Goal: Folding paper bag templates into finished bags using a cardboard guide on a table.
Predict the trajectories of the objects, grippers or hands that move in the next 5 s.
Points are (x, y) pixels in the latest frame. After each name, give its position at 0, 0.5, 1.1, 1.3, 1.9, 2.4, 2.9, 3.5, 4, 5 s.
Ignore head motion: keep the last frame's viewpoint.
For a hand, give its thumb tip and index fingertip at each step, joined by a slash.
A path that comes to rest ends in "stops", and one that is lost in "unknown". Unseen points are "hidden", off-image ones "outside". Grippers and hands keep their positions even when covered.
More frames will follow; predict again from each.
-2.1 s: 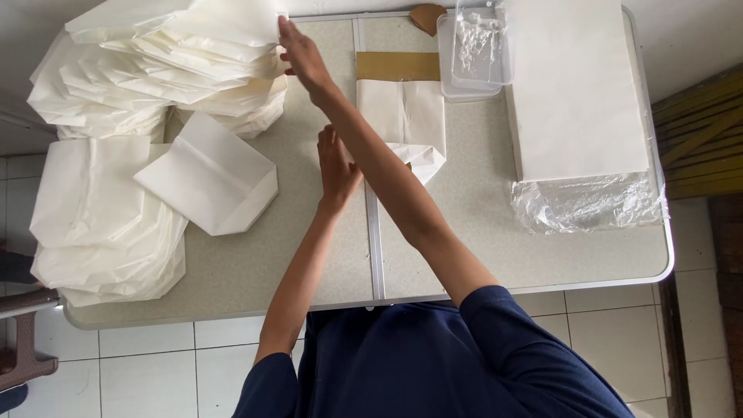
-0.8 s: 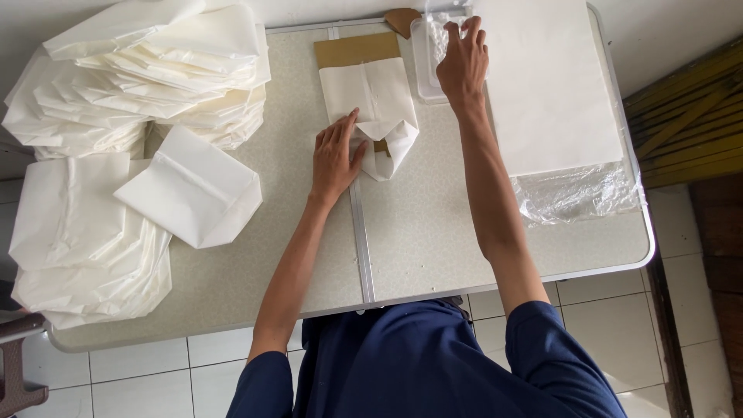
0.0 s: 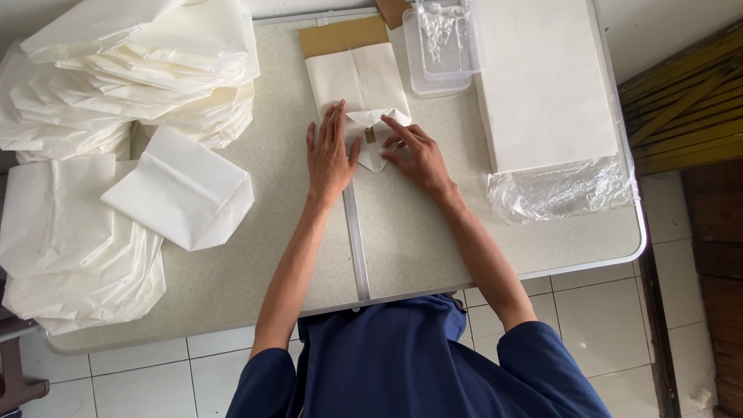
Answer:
left hand: (361, 138)/(345, 104) (368, 142)/(369, 118) (367, 142)/(370, 120) (360, 140)/(370, 119) (359, 135)/(345, 100) (363, 169)/(357, 161) (358, 154)/(353, 155) (357, 146)/(352, 149) (356, 129)/(342, 121) (372, 137)/(366, 139)
right hand: (383, 153)/(383, 116) (388, 166)/(383, 151) (386, 173)/(385, 156) (383, 178)/(384, 167) (386, 163)/(376, 149) (390, 156)/(381, 138) (386, 167)/(382, 134) (385, 147)/(385, 109) (385, 143)/(400, 96) (387, 141)/(404, 104)

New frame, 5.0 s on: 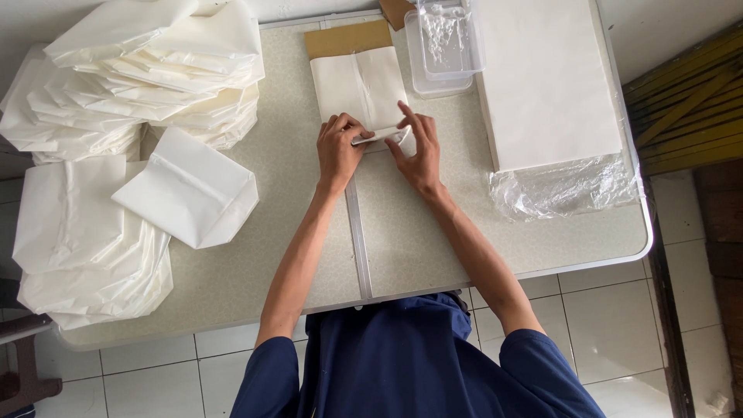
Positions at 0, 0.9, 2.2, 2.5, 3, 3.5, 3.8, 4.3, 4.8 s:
yellow-brown cardboard template: (348, 41) (348, 41) (388, 9) (380, 5) (340, 15) (344, 12) (416, 0) (428, 18) (429, 24)
white folded paper bag: (362, 98) (364, 101) (373, 89) (374, 90) (356, 100) (360, 95) (394, 79) (394, 93) (394, 95)
left hand: (372, 136)/(367, 138) (366, 152)/(321, 124) (343, 145)/(329, 122) (352, 147)/(341, 126) (338, 142)/(343, 141) (361, 152)/(347, 139) (357, 148)/(341, 141) (352, 144)/(346, 141) (351, 143)/(344, 140)
right hand: (387, 139)/(403, 102) (384, 151)/(383, 124) (404, 132)/(443, 87) (395, 140)/(434, 91) (388, 146)/(407, 97) (391, 142)/(402, 106) (399, 137)/(408, 123) (392, 145)/(398, 131) (387, 149)/(394, 133)

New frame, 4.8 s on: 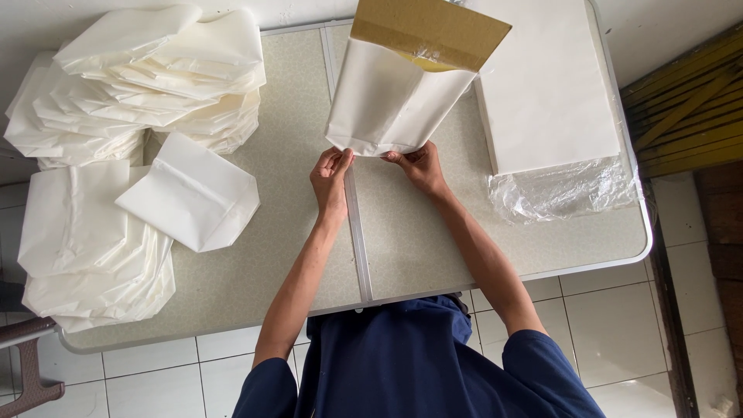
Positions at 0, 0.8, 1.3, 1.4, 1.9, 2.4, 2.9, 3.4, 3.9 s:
yellow-brown cardboard template: (427, 34) (423, 18) (438, 38) (459, 85) (478, 102) (468, 107) (470, 84) (449, 49) (422, 46)
white folded paper bag: (394, 102) (390, 91) (394, 106) (394, 123) (396, 130) (392, 127) (394, 114) (390, 107) (389, 114)
left hand: (352, 149)/(345, 147) (346, 145)/(339, 146) (345, 149)/(339, 148) (343, 148)/(337, 147) (342, 149)/(337, 147) (338, 147)/(328, 140) (347, 148)/(328, 135) (340, 149)/(315, 128) (355, 171)/(343, 155)
right hand: (387, 156)/(394, 140) (439, 125)/(398, 117) (416, 136)/(405, 120) (415, 141)/(416, 122) (414, 138)/(421, 112) (407, 137)/(407, 120) (404, 137)/(406, 122) (405, 137)/(409, 125) (402, 129)/(409, 118)

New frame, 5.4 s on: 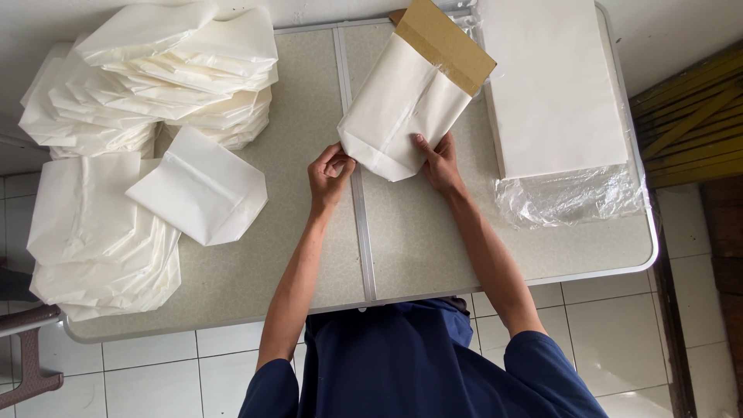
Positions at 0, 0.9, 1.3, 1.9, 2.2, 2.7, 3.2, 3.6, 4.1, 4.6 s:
yellow-brown cardboard template: (445, 48) (447, 50) (439, 50) (438, 49) (384, 19) (305, 114) (296, 113) (304, 120) (324, 132) (371, 168)
white folded paper bag: (403, 110) (405, 111) (400, 114) (398, 115) (380, 106) (370, 140) (366, 127) (405, 120) (482, 72) (381, 92)
left hand: (357, 160)/(350, 143) (367, 164)/(358, 150) (367, 171)/(356, 158) (367, 158)/(363, 156) (366, 161)/(361, 159) (319, 139)/(301, 136) (305, 136)/(294, 135) (283, 140)/(276, 138) (275, 132)/(270, 134) (350, 172)/(344, 126)
right hand: (416, 131)/(426, 120) (415, 132)/(424, 121) (413, 132)/(423, 123) (414, 136)/(421, 127) (396, 158)/(398, 145) (416, 148)/(428, 104) (409, 145)/(418, 110) (461, 122)/(486, 89) (520, 115)/(564, 101) (403, 157)/(393, 133)

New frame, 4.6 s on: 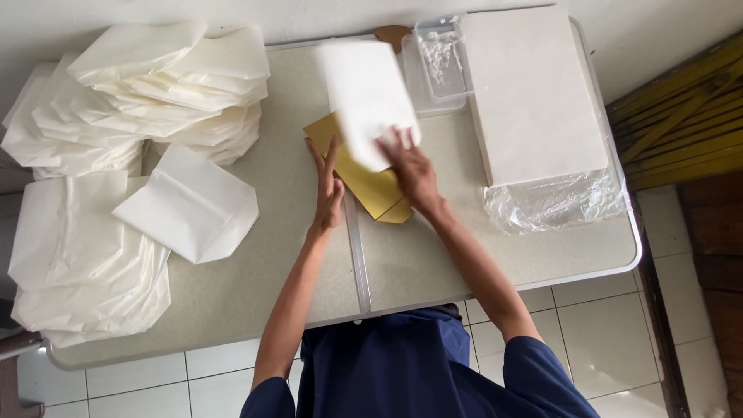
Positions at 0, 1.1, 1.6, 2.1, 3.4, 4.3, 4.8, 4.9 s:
yellow-brown cardboard template: (361, 176) (399, 155) (399, 155) (399, 155) (375, 154) (301, 130) (301, 135) (321, 122)
white folded paper bag: (369, 102) (241, 63) (138, 48) (156, 38) stops
white paper sheet: (533, 94) (533, 94) (533, 94) (533, 94) (535, 93) (420, 93) (354, 148) (355, 217)
left hand: (340, 181)/(332, 135) (301, 151)/(333, 153) (340, 170)/(326, 182) (363, 172)/(357, 156) (358, 167)/(327, 150) (306, 163)/(279, 146) (305, 162)/(284, 133) (315, 156)/(297, 132)
right hand: (392, 165)/(381, 141) (284, 56)/outside (181, 26)/outside (209, 16)/outside (516, 109)/(540, 78) (398, 169)/(386, 139) (363, 199)/(348, 173) (382, 163)/(371, 139)

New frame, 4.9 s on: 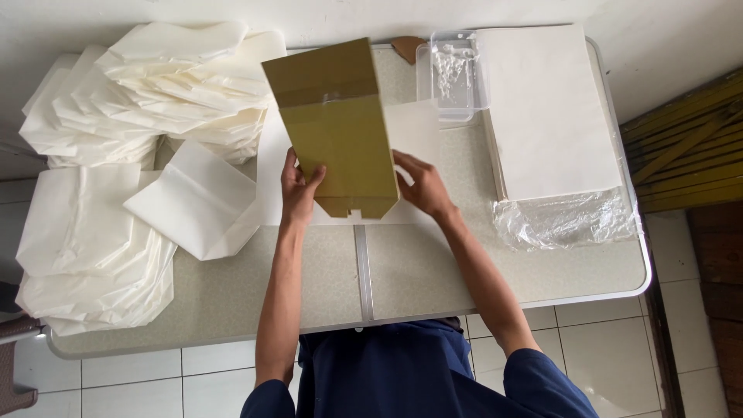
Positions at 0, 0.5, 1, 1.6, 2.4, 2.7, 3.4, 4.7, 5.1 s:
yellow-brown cardboard template: (336, 132) (361, 145) (366, 150) stops
white paper sheet: (395, 151) (395, 151) (395, 151) (395, 151) (395, 151) (395, 151) (395, 151) (315, 188) (315, 186)
left hand: (326, 165)/(311, 141) (349, 170)/(321, 147) (350, 173)/(325, 157) (344, 170)/(326, 153) (336, 167)/(327, 158) (335, 167)/(326, 158) (335, 167)/(326, 158) (385, 191)/(382, 175) (391, 196)/(373, 158)
right hand: (393, 176)/(384, 151) (416, 154)/(416, 125) (403, 158)/(417, 126) (414, 150)/(425, 125) (418, 147)/(432, 120) (418, 147)/(435, 118) (416, 152)/(425, 123) (418, 149)/(447, 108) (412, 145)/(396, 123)

